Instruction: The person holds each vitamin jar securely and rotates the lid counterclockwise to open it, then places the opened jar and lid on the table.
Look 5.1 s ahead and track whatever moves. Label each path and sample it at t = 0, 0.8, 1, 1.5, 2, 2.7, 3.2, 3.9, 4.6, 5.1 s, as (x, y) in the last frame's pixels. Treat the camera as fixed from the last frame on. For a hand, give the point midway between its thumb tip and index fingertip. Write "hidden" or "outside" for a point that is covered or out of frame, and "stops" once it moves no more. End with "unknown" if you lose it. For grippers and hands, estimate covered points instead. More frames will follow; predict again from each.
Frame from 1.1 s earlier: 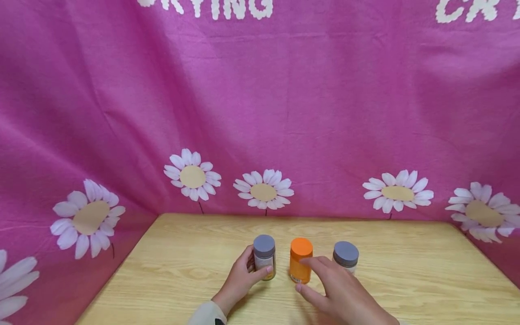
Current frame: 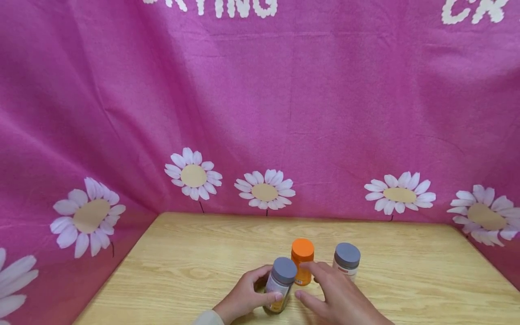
gray vitamin jar with white and yellow label: (278, 291) (286, 302) (288, 302) stops
gray screw lid: (284, 269) (305, 292) (307, 292) (305, 293) (305, 294) stops
left hand: (284, 274) (296, 293) (299, 293) (306, 297) (307, 295) (308, 294) (305, 299) stops
right hand: (297, 274) (294, 286) (296, 285) (297, 288) (297, 287) (297, 291) (295, 294) (302, 281) (305, 289) (302, 290)

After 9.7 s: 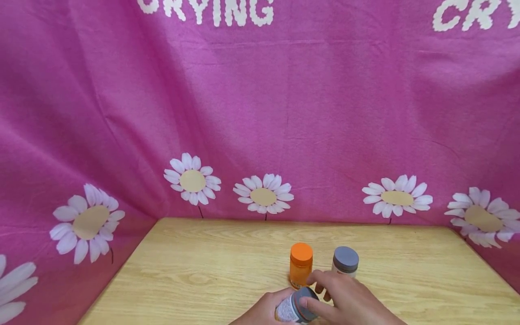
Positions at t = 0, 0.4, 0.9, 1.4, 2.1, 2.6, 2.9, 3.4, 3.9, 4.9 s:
right hand: (305, 289) (307, 294) (305, 296) (301, 295) (299, 296) (300, 294) (306, 292) (313, 300) (308, 297) (298, 292)

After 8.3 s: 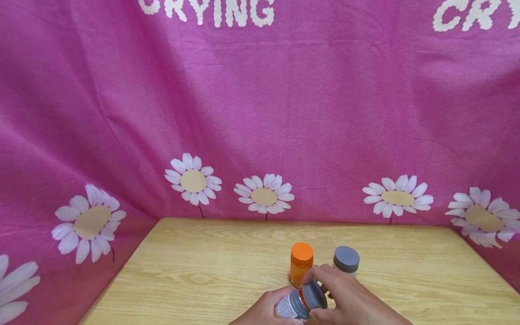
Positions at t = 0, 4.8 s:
gray vitamin jar with white and yellow label: (289, 307) (256, 259)
left hand: (303, 298) (249, 235)

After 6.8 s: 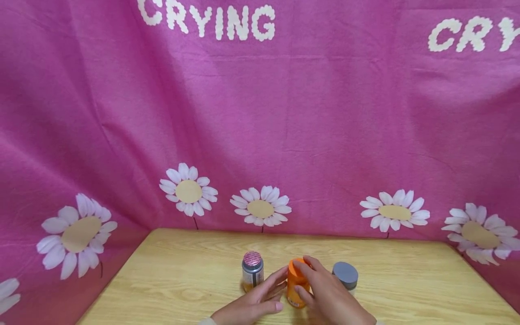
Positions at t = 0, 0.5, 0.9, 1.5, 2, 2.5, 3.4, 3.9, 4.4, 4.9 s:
orange vitamin jar: (297, 283) (299, 290) (301, 296) (288, 300) (285, 301) (284, 300) (284, 299) (284, 301) stops
left hand: (286, 277) (287, 279) (288, 282) (289, 288) (289, 295) stops
right hand: (292, 273) (296, 274) (298, 277) (294, 286) (290, 290) (288, 291) (288, 290) (287, 289) (286, 290) (286, 295)

